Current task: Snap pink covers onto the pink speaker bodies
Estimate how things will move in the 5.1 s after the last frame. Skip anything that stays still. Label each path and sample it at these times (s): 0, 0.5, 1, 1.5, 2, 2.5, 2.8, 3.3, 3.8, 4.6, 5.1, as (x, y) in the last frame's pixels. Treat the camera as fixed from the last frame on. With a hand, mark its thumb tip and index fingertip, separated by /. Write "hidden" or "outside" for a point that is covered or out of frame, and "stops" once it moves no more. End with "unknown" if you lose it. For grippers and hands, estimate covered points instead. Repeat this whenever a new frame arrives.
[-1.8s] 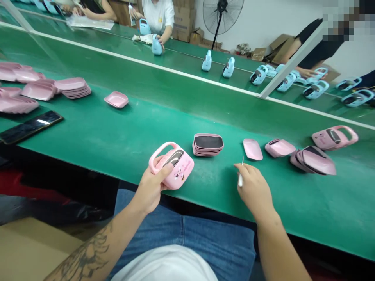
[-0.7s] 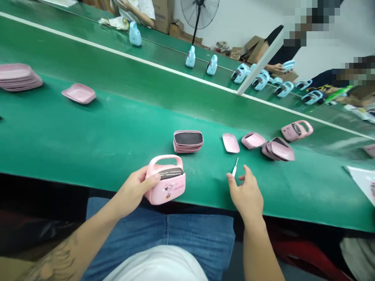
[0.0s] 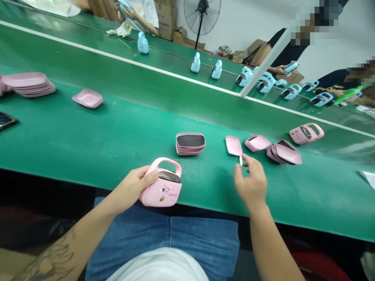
pink speaker with handle: (162, 185) (163, 200) (148, 211) (151, 236) (152, 248) (152, 248) (153, 245) (153, 239) (153, 237) (156, 229) (156, 231)
right hand: (235, 168)/(239, 157) (160, 221)/(163, 176) (150, 240)/(160, 181) (154, 271)/(163, 212) outside/(163, 220) (155, 278)/(166, 217) (156, 276)/(168, 216) (160, 263)/(165, 215) (162, 257)/(164, 215) (152, 271)/(168, 204) (156, 264)/(167, 211)

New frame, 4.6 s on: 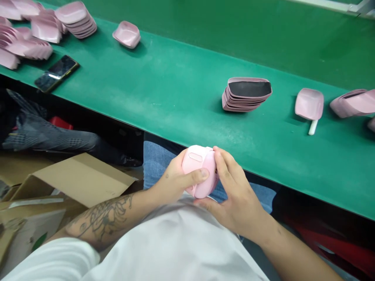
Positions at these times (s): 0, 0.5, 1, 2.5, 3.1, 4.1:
pink speaker with handle: (199, 171) (201, 172) (201, 172) (219, 156) (215, 161) (217, 169)
left hand: (210, 170)/(205, 153) (215, 178)/(205, 148) (213, 177)/(204, 148) (213, 167)/(209, 137) (205, 174)/(207, 139) (208, 183)/(224, 152)
right hand: (195, 200)/(216, 151) (197, 196)/(218, 156) (196, 197)/(212, 165) (241, 163)/(229, 143) (218, 178)/(234, 148) (212, 182)/(231, 179)

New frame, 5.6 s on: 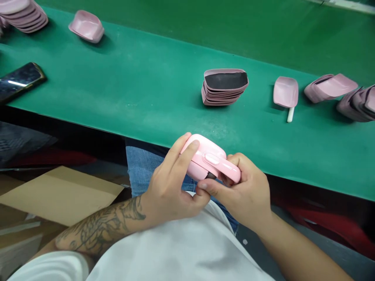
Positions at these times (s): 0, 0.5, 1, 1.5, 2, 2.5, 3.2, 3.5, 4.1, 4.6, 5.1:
pink speaker with handle: (209, 160) (205, 159) (210, 159) (208, 158) (207, 155) (208, 155) (197, 132) (201, 142) (194, 141) (197, 139) (205, 136)
left hand: (199, 181)/(202, 142) (195, 178)/(197, 144) (201, 176)/(200, 137) (205, 191)/(201, 132) (201, 177)/(199, 131) (203, 179)/(199, 133) (166, 130)/(175, 108) (194, 169)/(192, 111) (199, 164)/(196, 122) (200, 166)/(197, 123) (204, 155)/(206, 123)
right hand: (196, 179)/(225, 181) (190, 174)/(219, 181) (200, 169)/(227, 177) (199, 174)/(225, 176) (202, 172)/(227, 172) (200, 172)/(225, 171) (195, 161)/(209, 124) (194, 162)/(206, 123) (198, 163)/(203, 122) (203, 155)/(203, 116) (209, 157)/(208, 113)

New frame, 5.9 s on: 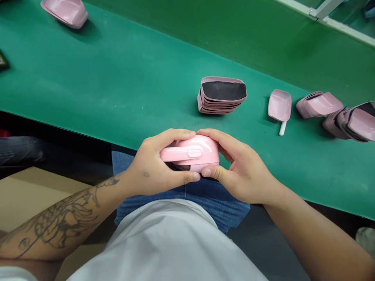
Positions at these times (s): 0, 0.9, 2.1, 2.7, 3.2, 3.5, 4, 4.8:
pink speaker with handle: (193, 154) (191, 153) (184, 158) (188, 158) (193, 155) (194, 154) (188, 155) (187, 158)
left hand: (200, 175)/(194, 137) (194, 173)/(196, 135) (192, 169)/(186, 153) (196, 170)/(188, 145) (197, 178)/(198, 138) (197, 173)/(200, 137) (198, 169)/(201, 138) (196, 175)/(194, 146)
right hand: (197, 175)/(195, 134) (198, 177)/(194, 134) (167, 159)/(177, 148) (192, 147)/(182, 147) (199, 174)/(204, 132) (197, 170)/(202, 133) (191, 169)/(193, 137) (185, 159)/(177, 132)

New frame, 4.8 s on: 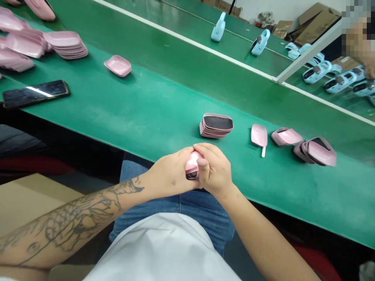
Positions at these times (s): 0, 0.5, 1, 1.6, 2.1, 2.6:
pink speaker with handle: (194, 165) (193, 162) (196, 158) (191, 153) (194, 159) (194, 159)
left hand: (199, 179)/(198, 157) (197, 171)/(195, 155) (202, 171)/(200, 152) (191, 167)/(187, 135) (192, 175)/(193, 147) (192, 170)/(199, 147)
right hand: (196, 161)/(188, 147) (179, 171)/(186, 154) (206, 148)/(196, 152) (189, 166)/(204, 142) (198, 174)/(208, 145) (196, 174)/(207, 145)

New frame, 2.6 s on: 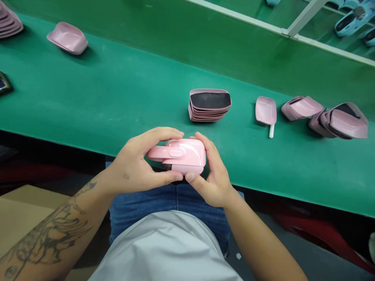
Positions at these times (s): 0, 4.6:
pink speaker with handle: (179, 156) (20, 78)
left hand: (179, 171)/(182, 139) (110, 57)/(117, 55)
right hand: (184, 176)/(196, 135) (254, 96)/(254, 100)

